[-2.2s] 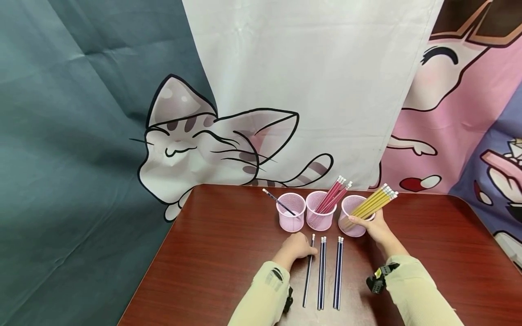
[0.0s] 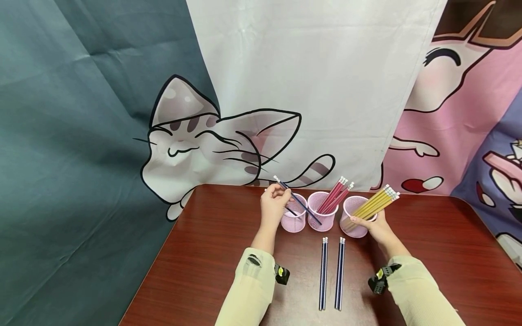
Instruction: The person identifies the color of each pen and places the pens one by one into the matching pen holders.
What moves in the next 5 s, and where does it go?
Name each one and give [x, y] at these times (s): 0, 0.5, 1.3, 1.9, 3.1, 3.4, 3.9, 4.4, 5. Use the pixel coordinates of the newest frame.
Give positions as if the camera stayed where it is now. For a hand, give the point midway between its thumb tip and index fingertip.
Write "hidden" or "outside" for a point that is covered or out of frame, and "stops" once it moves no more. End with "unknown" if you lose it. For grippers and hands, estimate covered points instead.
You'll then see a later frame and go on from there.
dark blue pencil: [298, 200] [285, 193] [285, 208] [285, 208] [285, 208] [285, 208] [285, 208] [285, 208] hidden
dark blue pencil: [321, 273] [321, 273] [321, 273] [321, 273] [321, 273] [319, 274] [319, 272] [316, 267] [314, 241]
left hand: [288, 191] [274, 187] [275, 204] [276, 218] [320, 260] [317, 257] [319, 256] [317, 253] [313, 227]

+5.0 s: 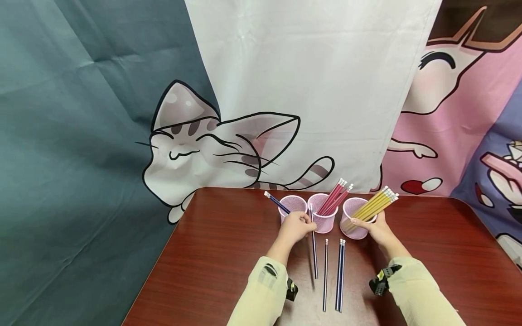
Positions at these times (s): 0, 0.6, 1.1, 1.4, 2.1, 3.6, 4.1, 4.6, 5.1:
dark blue pencil: [314, 242] [307, 214] [298, 201] [291, 194] [280, 201] hidden hidden hidden hidden
left hand: [313, 228] [303, 202] [293, 192] [285, 185] [271, 194] [295, 238] [325, 263] [323, 261] [321, 263]

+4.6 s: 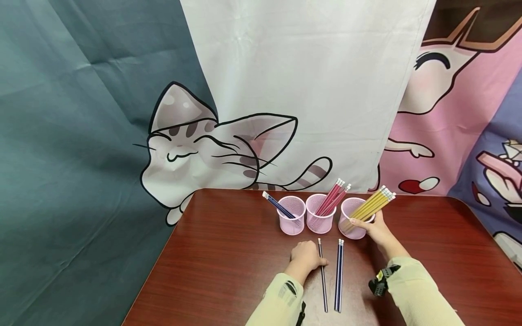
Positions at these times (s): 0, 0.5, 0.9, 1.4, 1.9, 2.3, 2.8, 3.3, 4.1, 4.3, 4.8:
dark blue pencil: [323, 275] [318, 272] [314, 266] [312, 254] [311, 245] [308, 237] [304, 221] [298, 208] [279, 192] [279, 196] [282, 206]
left hand: [321, 261] [320, 263] [318, 257] [316, 247] [316, 235] [312, 224] [306, 214] [295, 200] [274, 186] [272, 188] [272, 197]

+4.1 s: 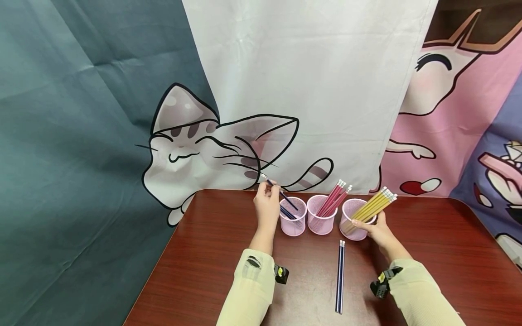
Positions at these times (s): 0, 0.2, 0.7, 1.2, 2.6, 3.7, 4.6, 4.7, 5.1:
dark blue pencil: [281, 193] [280, 196] [283, 207] hidden hidden hidden hidden hidden hidden
dark blue pencil: [338, 276] [338, 276] [338, 276] [338, 276] [338, 276] [333, 276] [326, 266] [326, 263] [324, 245]
left hand: [276, 186] [273, 189] [273, 198] [272, 206] unknown

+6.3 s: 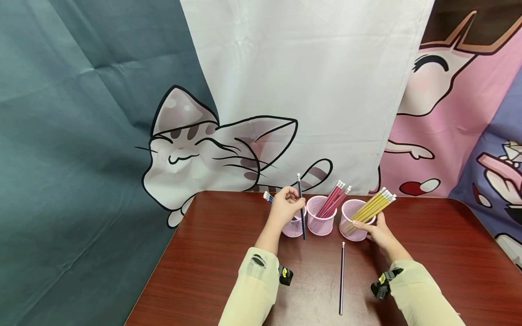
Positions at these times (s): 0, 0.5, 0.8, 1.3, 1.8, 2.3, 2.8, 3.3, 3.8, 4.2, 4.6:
dark blue pencil: [301, 206] [296, 200] [289, 194] [281, 190] [277, 204] [284, 208] hidden hidden hidden hidden hidden
left hand: [301, 200] [296, 193] [287, 186] [276, 185] [270, 198] [274, 206] [276, 212] [299, 225] [341, 269] stops

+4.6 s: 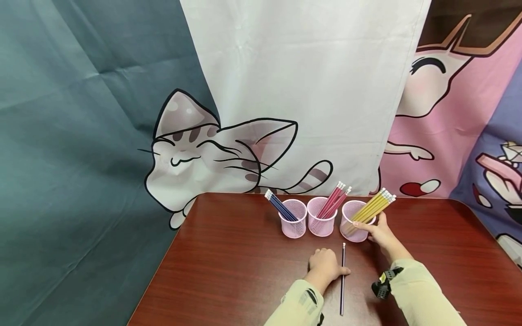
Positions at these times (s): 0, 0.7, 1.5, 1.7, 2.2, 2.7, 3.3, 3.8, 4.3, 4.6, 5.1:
dark blue pencil: [343, 279] [339, 278] [335, 258] [335, 251] [326, 237] [317, 225] [307, 213] [294, 202] [285, 193] [280, 199] [283, 209]
left hand: [342, 269] [339, 269] [337, 253] [335, 249] [325, 234] [317, 223] [306, 210] [292, 198] [281, 190] [276, 194] [276, 205]

